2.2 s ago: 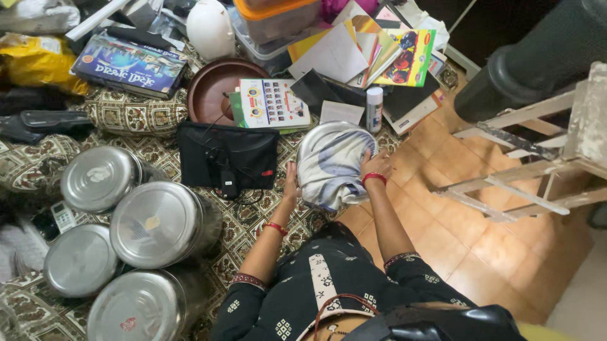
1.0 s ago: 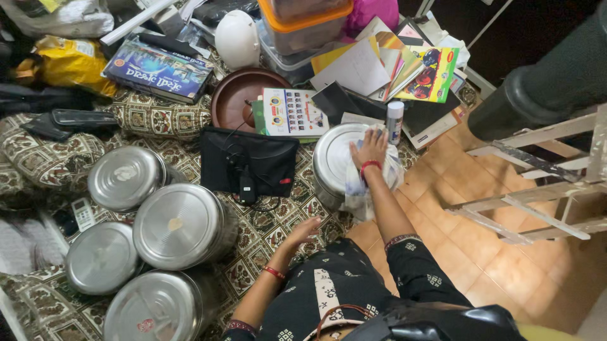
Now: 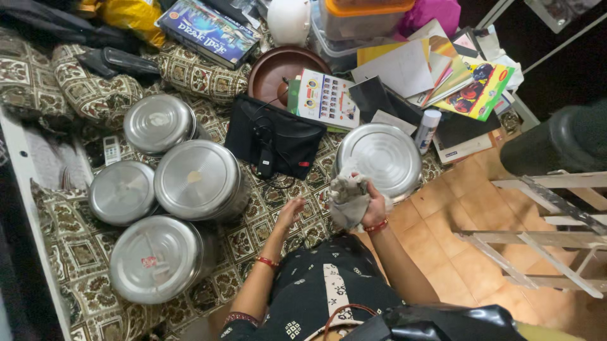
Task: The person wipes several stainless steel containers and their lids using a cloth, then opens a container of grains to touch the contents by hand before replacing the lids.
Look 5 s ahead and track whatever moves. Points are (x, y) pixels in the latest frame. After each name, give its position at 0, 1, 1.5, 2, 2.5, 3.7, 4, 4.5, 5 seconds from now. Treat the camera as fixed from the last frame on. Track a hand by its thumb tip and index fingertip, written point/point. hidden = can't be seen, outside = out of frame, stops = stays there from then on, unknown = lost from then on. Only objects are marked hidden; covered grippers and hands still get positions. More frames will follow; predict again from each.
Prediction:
white and blue cloth: (349, 200) (312, 247) (249, 267) (252, 240) (243, 222) (309, 227) (293, 210) (299, 211) (259, 189)
steel container of grains: (223, 189) (223, 189) (223, 189) (223, 189) (225, 197) (276, 230) (271, 228) (271, 231) (275, 236)
steel lid with beige sticker: (196, 179) (196, 179) (196, 179) (196, 179) (210, 187) (269, 225) (265, 224) (268, 229) (273, 236)
left hand: (298, 200)/(301, 195) (323, 277)/(318, 260) (242, 284)/(265, 262) (186, 228)/(193, 222) (178, 159)/(168, 159) (238, 191)/(228, 198) (244, 177)/(237, 186) (244, 186)/(240, 193) (249, 192)/(246, 195)
right hand: (371, 181)/(352, 173) (309, 207)/(287, 210) (255, 283)/(245, 249) (257, 223)/(247, 213) (245, 199)/(238, 203) (303, 208)/(306, 204) (293, 194)/(289, 186) (299, 189)/(294, 183) (240, 184)/(234, 184)

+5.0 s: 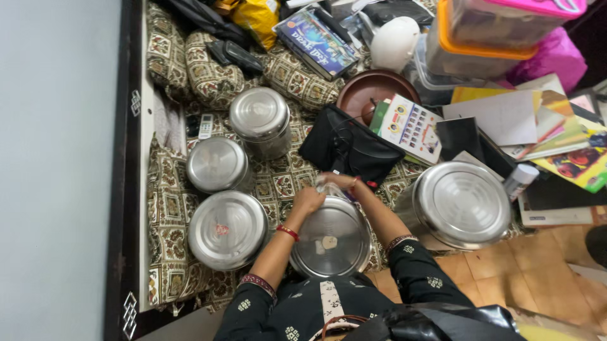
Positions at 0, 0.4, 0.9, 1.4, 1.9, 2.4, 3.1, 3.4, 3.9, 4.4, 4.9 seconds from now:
white and blue cloth: (333, 190) hidden hidden hidden hidden (340, 198) (358, 245) (360, 252) (370, 257) (369, 256) (338, 244)
steel container of grains: (329, 239) (328, 240) (327, 238) (328, 235) (318, 215) stops
steel lid with beige sticker: (329, 238) (327, 239) (326, 236) (327, 234) (313, 224) (308, 246) (254, 271) (214, 241) (220, 230) (213, 229) (205, 231)
left hand: (324, 191)/(317, 192) (320, 193)/(312, 195) (314, 194)/(306, 194) (313, 192)/(303, 190) (298, 189)/(291, 189) (282, 231)/(281, 241) (226, 267)/(236, 275) (207, 247)/(213, 265) (240, 251)/(235, 267) (239, 255)/(230, 267) (257, 245)/(255, 246)
right hand: (317, 181)/(310, 179) (309, 203)/(298, 196) (303, 198)/(294, 193) (301, 197)/(294, 194) (303, 187)/(297, 187) (349, 185)/(344, 182) (366, 212)/(363, 215) (373, 216)/(367, 216) (383, 220)/(377, 218) (380, 218)/(379, 212) (346, 226)/(355, 217)

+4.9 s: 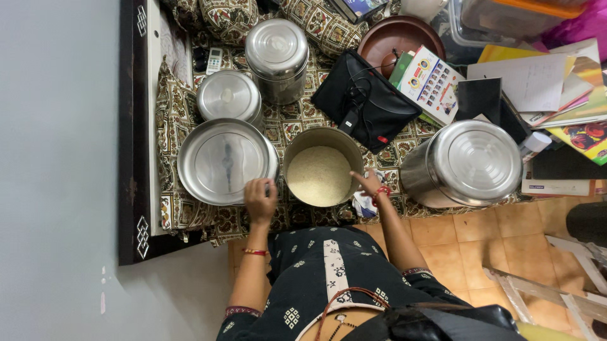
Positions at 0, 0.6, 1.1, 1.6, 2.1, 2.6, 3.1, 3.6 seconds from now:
steel container of grains: (322, 167) (342, 179) (319, 170) (322, 172) stops
left hand: (270, 180)/(267, 181) (316, 164)/(307, 149) (284, 158)/(281, 147) (286, 159)/(282, 152) stops
right hand: (355, 175)/(364, 170) (363, 190)/(361, 188) (352, 166)/(360, 156) (314, 174)/(314, 173) (315, 177)/(312, 177) (312, 173)/(310, 173) (308, 164)/(306, 168) (390, 132)/(384, 138)

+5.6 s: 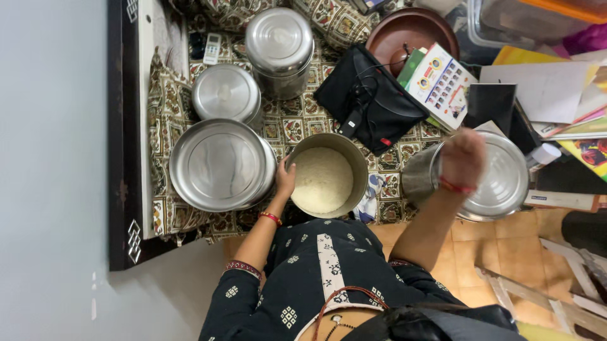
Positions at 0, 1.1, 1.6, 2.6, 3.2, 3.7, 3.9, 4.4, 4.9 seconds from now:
right hand: (474, 138)/(473, 136) (309, 195)/(305, 192) (331, 171)/(318, 162) (317, 177)/(319, 179) (317, 181)/(314, 182) (330, 179)/(318, 177) stops

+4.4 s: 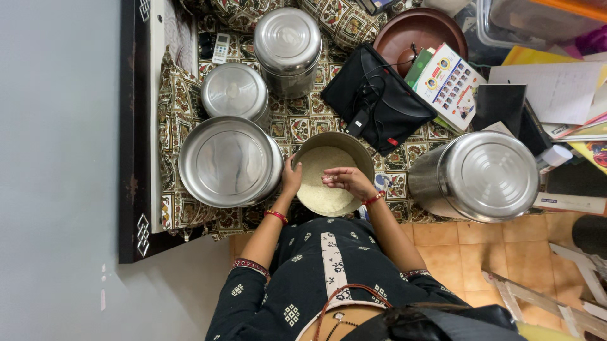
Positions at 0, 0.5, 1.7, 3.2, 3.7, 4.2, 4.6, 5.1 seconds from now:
steel container of grains: (333, 174) (332, 176) (329, 181) (324, 173) (321, 167) (319, 168) (319, 168) (324, 171)
right hand: (336, 176)/(326, 172) (336, 174)/(327, 171) (332, 176)/(330, 176) (322, 179)/(318, 175) (333, 185)/(322, 177) (313, 206)/(302, 199) (324, 165)/(324, 148) (321, 205)/(311, 202)

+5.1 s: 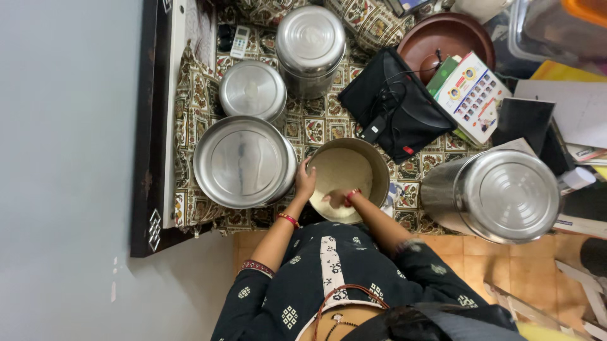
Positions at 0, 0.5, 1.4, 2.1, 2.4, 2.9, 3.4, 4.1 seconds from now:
steel container of grains: (347, 180) (408, 178) (354, 216) (383, 281) (383, 281) (350, 237) (357, 190) (368, 176)
steel lid with beige sticker: (242, 161) (242, 161) (242, 161) (319, 169) (367, 180) (366, 182) (364, 156) (376, 158)
steel container with red sticker: (290, 171) (290, 171) (290, 171) (290, 171) (290, 171) (290, 171) (290, 171) (272, 166)
left hand: (314, 166)/(309, 155) (347, 152)/(340, 145) (249, 218)/(248, 213) (290, 199)/(296, 211) (331, 198)/(330, 212) (326, 207)/(317, 203) (353, 195)/(352, 193) (250, 134)/(242, 129)
right hand: (331, 205)/(321, 201) (381, 191)/(378, 177) (301, 206)/(302, 192) (361, 196)/(371, 189) (393, 212)/(405, 200) (393, 205)/(404, 205) (395, 179)/(396, 163) (288, 145)/(289, 132)

